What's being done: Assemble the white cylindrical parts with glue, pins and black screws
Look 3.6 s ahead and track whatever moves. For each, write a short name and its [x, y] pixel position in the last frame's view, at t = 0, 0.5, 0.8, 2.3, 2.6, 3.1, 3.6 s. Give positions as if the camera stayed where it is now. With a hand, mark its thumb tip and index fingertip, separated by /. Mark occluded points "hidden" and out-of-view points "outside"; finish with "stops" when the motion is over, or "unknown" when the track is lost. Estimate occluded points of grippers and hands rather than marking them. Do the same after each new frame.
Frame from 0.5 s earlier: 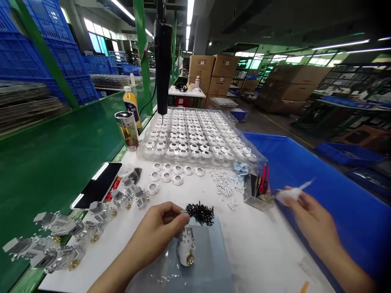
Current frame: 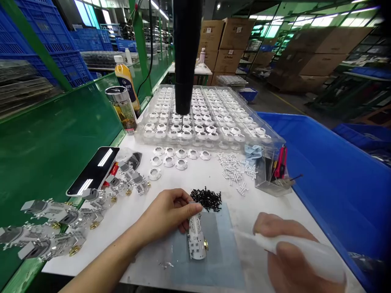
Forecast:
white glue squeeze bottle: [294, 199] [253, 248] [247, 245] [256, 247] [267, 245] [247, 243] [247, 243]

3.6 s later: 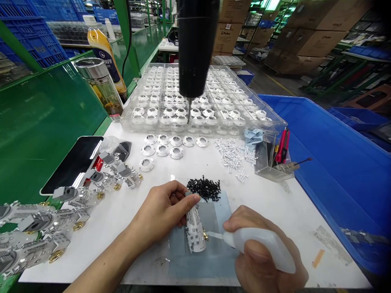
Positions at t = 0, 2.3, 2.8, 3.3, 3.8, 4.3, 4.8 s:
white glue squeeze bottle: [263, 247] hidden hidden [304, 163] [297, 165] stops
thin metal pick tool: [302, 162] [302, 162] [302, 162] hidden hidden hidden [322, 172]
small white plastic pins: [241, 176] [241, 176] [241, 176] [241, 176] [241, 176] [245, 200] [247, 204]

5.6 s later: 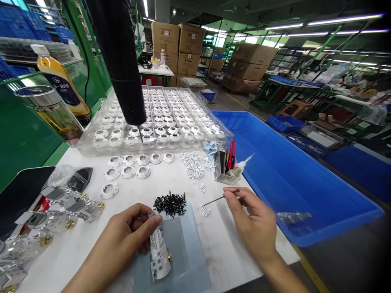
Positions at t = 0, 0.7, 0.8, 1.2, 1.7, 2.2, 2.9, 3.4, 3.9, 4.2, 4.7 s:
thin metal pick tool: [221, 198] [266, 176] [273, 165] [252, 162] [228, 204] [225, 204] [250, 162] hidden hidden hidden hidden
small white plastic pins: [205, 211] [205, 211] [205, 211] [205, 211] [205, 211] [205, 211] [205, 211] [210, 214] [190, 222] [189, 226] [163, 274]
right hand: [228, 193]/[225, 195] [269, 177]/[264, 175] [281, 165]/[276, 164] [248, 160]/[246, 166] [236, 198]/[233, 202] [232, 199]/[230, 203] [250, 162]/[249, 161] [203, 211]/[209, 214] [199, 223]/[192, 216] [193, 222]/[185, 217] [174, 270]/[162, 275]

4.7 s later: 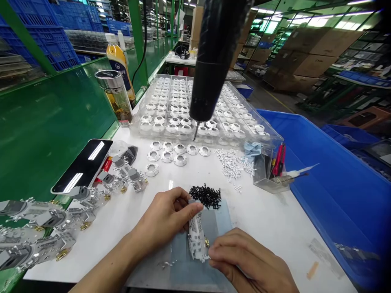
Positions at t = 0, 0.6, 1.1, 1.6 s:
white cylindrical part: [197, 238] [196, 235] [211, 221] [193, 242]
left hand: [203, 202]/[193, 209] [204, 203]/[192, 208] [200, 197]/[193, 201] [206, 253]/[200, 217]
right hand: [217, 257]/[210, 258] [207, 241]/[207, 241] [224, 232]/[223, 212] [200, 222]/[197, 215]

